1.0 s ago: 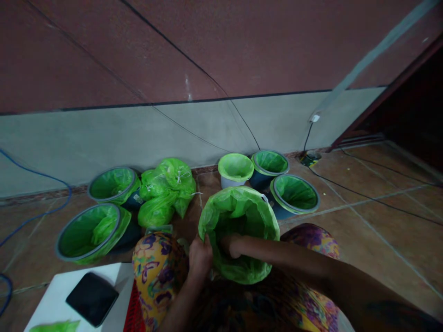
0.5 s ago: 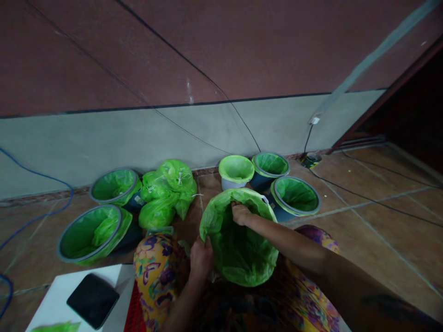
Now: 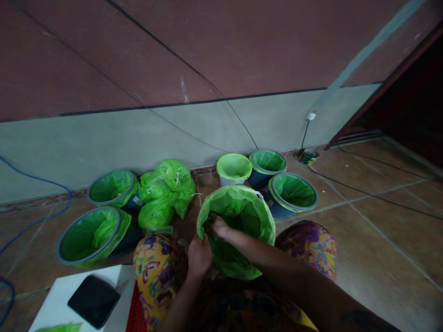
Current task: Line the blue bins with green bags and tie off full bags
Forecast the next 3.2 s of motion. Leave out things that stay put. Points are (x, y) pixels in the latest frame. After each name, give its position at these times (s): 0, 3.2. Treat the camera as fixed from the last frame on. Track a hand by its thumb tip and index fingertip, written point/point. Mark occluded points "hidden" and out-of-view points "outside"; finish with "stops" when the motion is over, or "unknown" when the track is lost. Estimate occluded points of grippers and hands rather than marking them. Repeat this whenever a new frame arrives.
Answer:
white bin: (236, 232) (221, 206)
green bag lining the white bin: (236, 230) (221, 204)
left hand: (204, 235)/(208, 237) (229, 225)/(225, 218)

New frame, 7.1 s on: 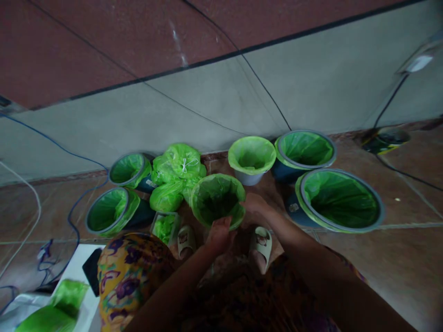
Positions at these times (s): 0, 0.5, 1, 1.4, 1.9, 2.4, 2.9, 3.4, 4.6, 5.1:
white bin: (218, 204) (216, 204) (214, 204) (211, 204) (213, 204) (216, 206) (216, 205) (212, 206) (207, 206) (206, 204)
green bag lining the white bin: (218, 201) (216, 201) (214, 201) (211, 201) (213, 202) (216, 203) (216, 202) (211, 203) (207, 203) (206, 201)
left hand: (233, 233)/(231, 219) (227, 234)/(229, 231) (203, 231)/(209, 226) (222, 231)/(224, 219) (221, 234)/(224, 233) (204, 233)/(210, 221) (225, 234)/(228, 233) (200, 232)/(206, 227) (199, 231)/(203, 231) (218, 226)/(220, 227)

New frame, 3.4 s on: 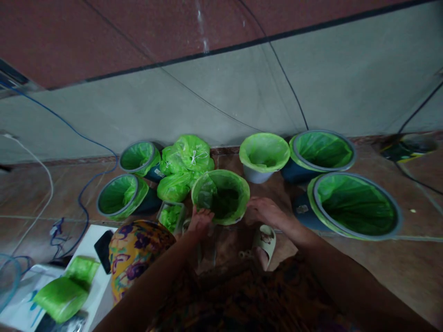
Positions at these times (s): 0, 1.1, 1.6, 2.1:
left hand: (207, 223)/(213, 219) (206, 222)/(210, 223) (226, 219)/(227, 221) (224, 219)/(226, 221)
right hand: (253, 210)/(246, 210) (247, 207)/(239, 207) (240, 208)/(234, 210) unknown

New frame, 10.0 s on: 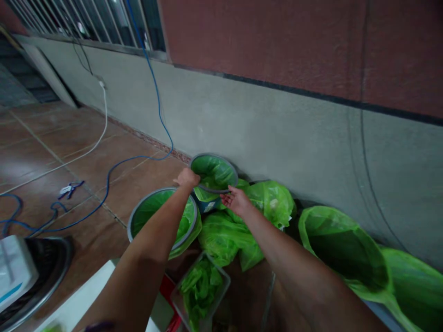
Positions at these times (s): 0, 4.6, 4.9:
grey bin rim ring: (214, 172) (422, 286) (422, 286)
green drawstring bag lining the blue bin: (213, 176) (213, 176) outside
left hand: (197, 180)/(192, 177) outside/(331, 311) unknown
right hand: (228, 188)/(227, 191) outside outside

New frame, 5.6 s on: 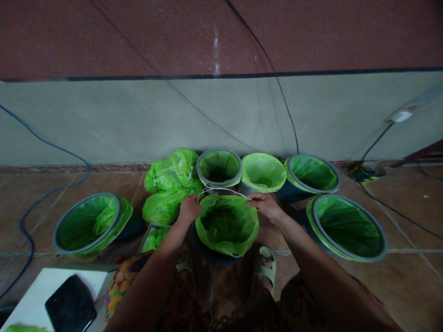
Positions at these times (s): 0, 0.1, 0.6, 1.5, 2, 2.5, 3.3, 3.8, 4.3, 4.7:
left hand: (198, 207)/(200, 201) (200, 213)/(196, 200) (195, 203)/(196, 207) (195, 218)/(197, 219) (196, 203)/(186, 199) (202, 224)/(203, 227) unknown
right hand: (246, 203)/(246, 199) (249, 205)/(249, 197) (247, 198)/(247, 199) (238, 211)/(239, 212) (251, 239)/(244, 234) (240, 214)/(241, 217) (253, 237)/(256, 231) (243, 213)/(247, 219) (259, 209)/(257, 213) (245, 203)/(244, 203)

